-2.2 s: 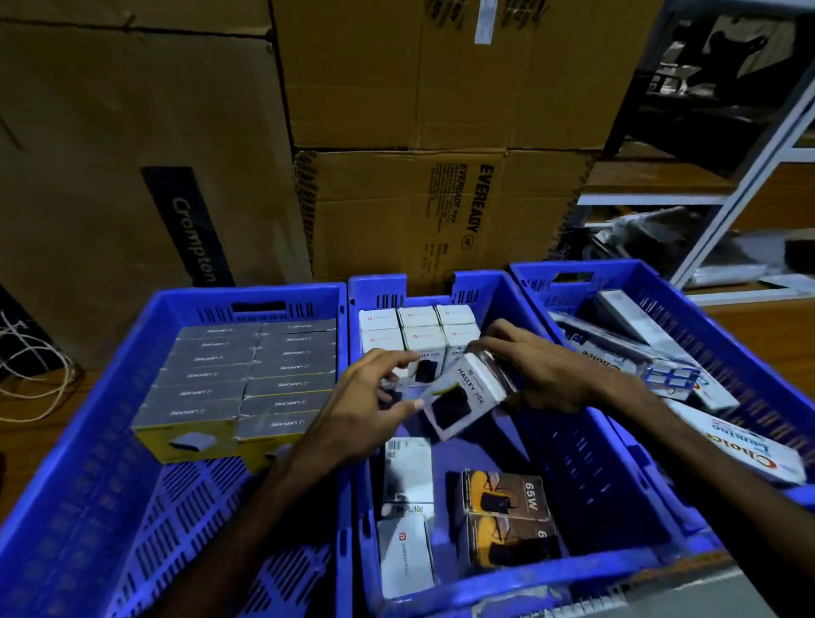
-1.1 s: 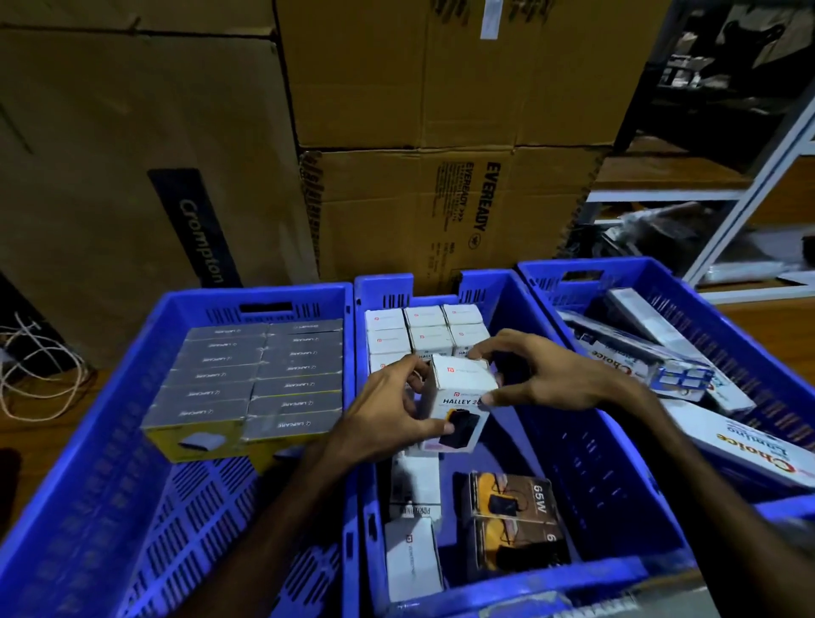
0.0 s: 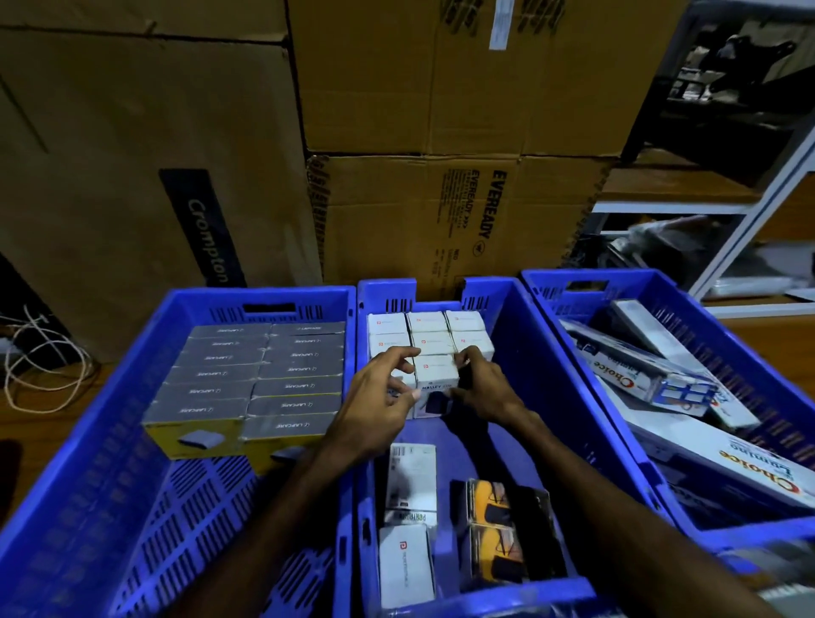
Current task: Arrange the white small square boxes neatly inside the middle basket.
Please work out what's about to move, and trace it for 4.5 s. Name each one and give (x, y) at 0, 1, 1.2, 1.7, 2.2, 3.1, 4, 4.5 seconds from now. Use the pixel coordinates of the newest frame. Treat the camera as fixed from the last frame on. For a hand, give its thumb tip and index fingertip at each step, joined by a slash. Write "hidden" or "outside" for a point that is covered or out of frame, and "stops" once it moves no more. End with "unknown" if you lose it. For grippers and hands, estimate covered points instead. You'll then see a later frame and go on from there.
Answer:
small white Halley charger box: (411, 482) (418, 460) (442, 422) (478, 420) (517, 386) (488, 380) (482, 376) (482, 376)
left hand: (414, 388)/(420, 351) (415, 386)/(417, 353) (433, 383)/(425, 351) (465, 410)/(456, 356) (504, 396)/(504, 360) (471, 388)/(480, 345) (481, 431)/(485, 427) (515, 528)/(495, 493)
right hand: (451, 397)/(461, 368) (439, 483)/(420, 426) (470, 405)/(452, 403) (497, 372)/(462, 408) (552, 365)/(545, 356) (568, 396)/(564, 390) stops

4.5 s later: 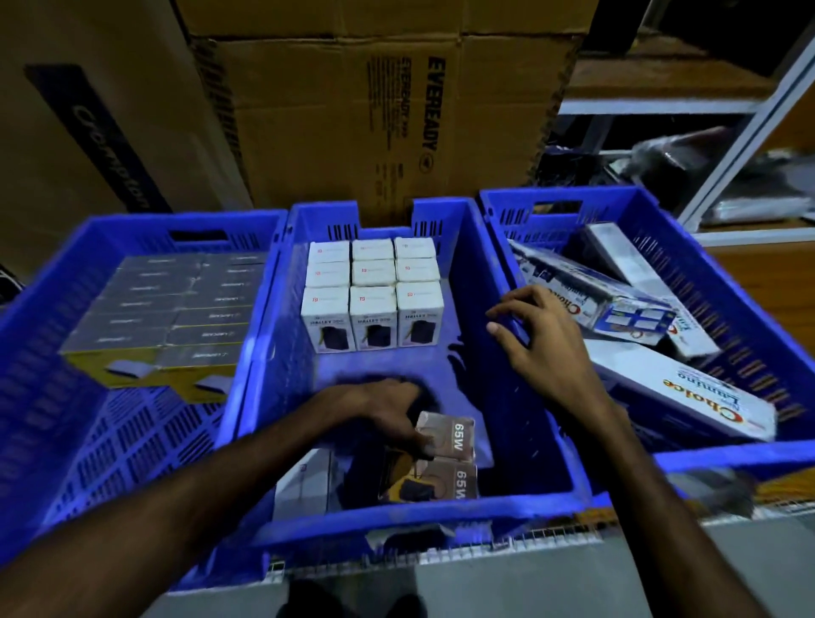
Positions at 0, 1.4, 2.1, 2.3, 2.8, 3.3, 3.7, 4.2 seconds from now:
small white charger box with brown 65W side: (433, 437) (418, 301) (362, 320) (332, 336) (320, 333) (316, 343) stops
left hand: (432, 455)/(423, 422) (427, 320)/(474, 331) (237, 295)/(287, 307) (226, 313)/(261, 321) (246, 331)/(263, 335) (261, 338)/(277, 344) (262, 348)/(274, 352) (262, 353)/(273, 354)
right hand: (493, 325)/(492, 318) (447, 264)/(418, 244) (370, 311)/(373, 266) (342, 347)/(339, 295) (325, 341)/(323, 294) (324, 354)/(323, 312) (340, 456)/(300, 416) (344, 459)/(288, 448)

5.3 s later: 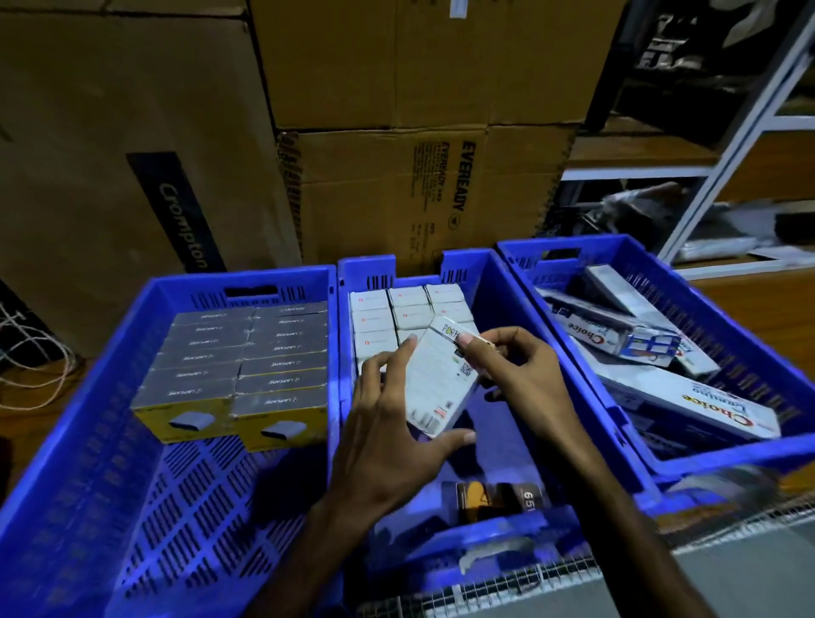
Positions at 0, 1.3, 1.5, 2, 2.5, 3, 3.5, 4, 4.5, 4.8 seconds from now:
small white charger box with brown 65W side: (497, 499) (497, 499) (497, 499) (497, 499) (497, 499) (503, 495) (505, 417) (511, 360) (508, 385) (494, 400)
left hand: (476, 431)/(412, 333) (393, 374)/(394, 361) (388, 379)/(394, 365) (408, 383)/(411, 381) (467, 445)/(466, 414) (469, 510)/(465, 484) (488, 432)/(477, 424) (521, 402)/(478, 378) (514, 386)/(478, 338) (505, 415)/(483, 377)
right hand: (466, 336)/(476, 344) (468, 374)/(462, 341) (451, 374)/(443, 343) (452, 386)/(453, 363) (478, 403)/(468, 373) (550, 463)/(528, 432) (552, 395)/(538, 360) (532, 338)/(532, 318) (517, 381)/(519, 336) (512, 402)/(498, 354)

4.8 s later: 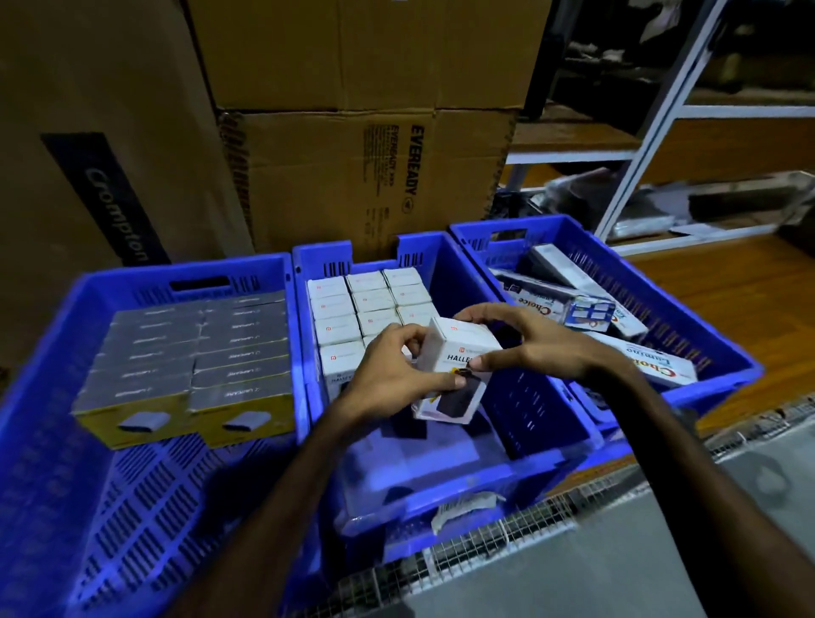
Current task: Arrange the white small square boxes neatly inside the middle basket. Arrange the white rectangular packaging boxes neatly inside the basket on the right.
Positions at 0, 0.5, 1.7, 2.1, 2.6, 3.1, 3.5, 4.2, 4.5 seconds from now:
small white charger box with brown 65W side: (455, 370) (433, 343) (424, 345) (430, 354) stops
long white Choice extension socket box: (554, 299) (554, 299) (554, 299) (554, 299) (554, 299) (568, 291) (575, 285) (565, 254) (549, 263)
long white Choice extension socket box: (634, 361) (634, 361) (634, 361) (634, 361) (634, 361) (634, 361) (612, 345) (599, 349) (612, 355)
left hand: (466, 380)/(444, 348) (420, 374)/(401, 326) (469, 401)/(447, 379) (520, 368)/(514, 354) (599, 335)/(593, 316) (596, 324)/(596, 283) (596, 307)/(590, 265) (573, 254)/(556, 221) (529, 273)/(530, 261)
right hand: (472, 368)/(456, 326) (451, 341)/(438, 313) (455, 347)/(446, 326) (552, 349)/(553, 347) (632, 341)/(632, 326) (633, 373)/(617, 331) (622, 371)/(616, 335) (633, 361)/(618, 341) (603, 288)/(595, 281)

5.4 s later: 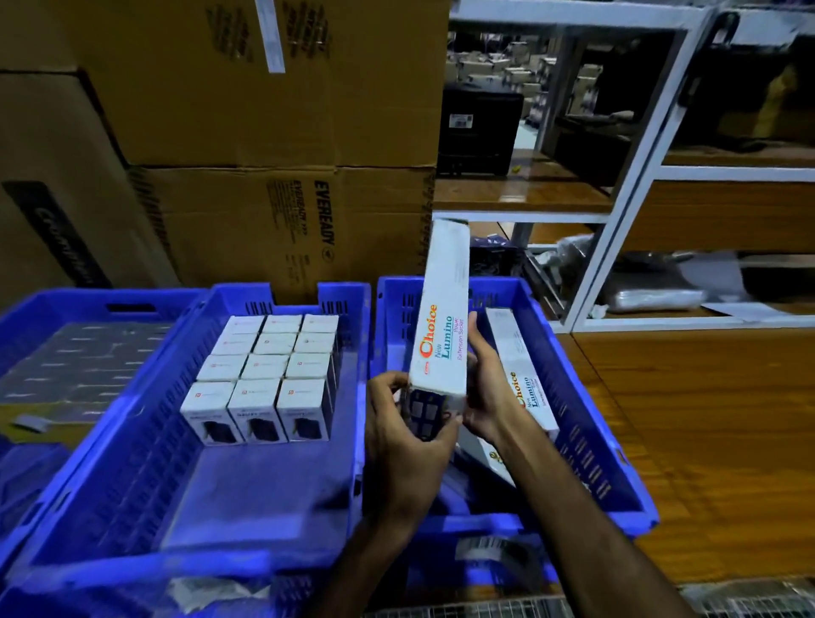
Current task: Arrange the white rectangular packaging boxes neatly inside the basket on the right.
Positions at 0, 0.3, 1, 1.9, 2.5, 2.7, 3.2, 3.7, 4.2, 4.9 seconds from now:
long white Choice extension socket box: (441, 321) (459, 321) (475, 327) (498, 350) (502, 361) (508, 359) (524, 354) stops
long white Choice extension socket box: (484, 456) (484, 456) (484, 456) (484, 456) (484, 456) (484, 456) (482, 442) (492, 427) (517, 383) (458, 342)
left hand: (460, 415)/(410, 382) (478, 413)/(439, 373) (484, 309)/(484, 328) (501, 338)/(495, 369) (511, 356)/(490, 382) (512, 364)/(476, 379) (503, 486)/(525, 446) (518, 455)/(540, 418) (514, 379)/(559, 368) (441, 324)/(437, 332)
right hand: (466, 316)/(424, 335) (452, 330)/(433, 344) (504, 345)/(487, 346) (560, 385)/(561, 355) (561, 384)/(562, 353) (560, 385)/(562, 355) (560, 382)/(562, 354) (560, 370)/(560, 357) (565, 361)/(523, 376) (468, 362)/(455, 345)

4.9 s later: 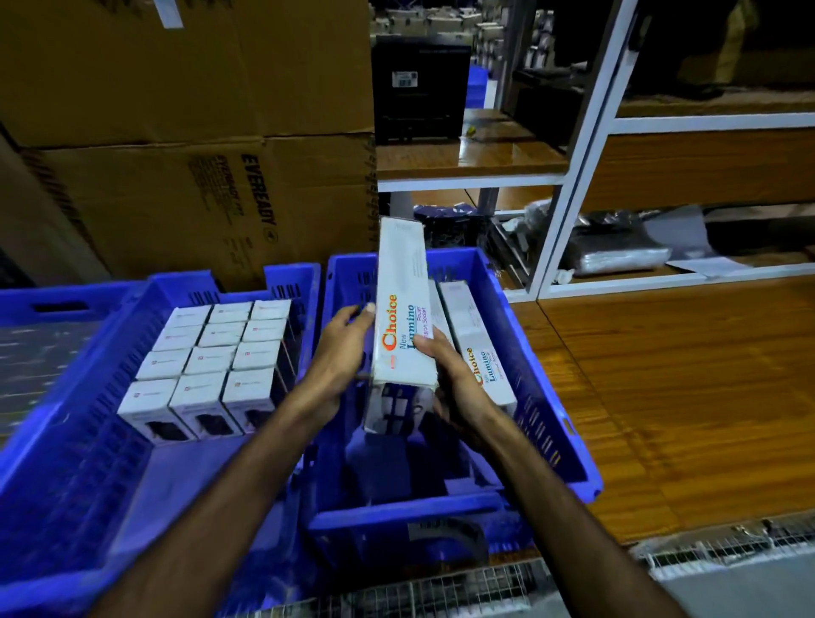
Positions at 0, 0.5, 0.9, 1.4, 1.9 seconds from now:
long white Choice extension socket box: (401, 321) (383, 341) (406, 347) stops
left hand: (380, 304)/(381, 312) (407, 336)/(393, 335) (430, 341)/(408, 338) stops
right hand: (407, 343)/(399, 325) (436, 336)/(440, 320) (470, 395)/(493, 352) (494, 413)/(500, 361) (506, 386)/(506, 367)

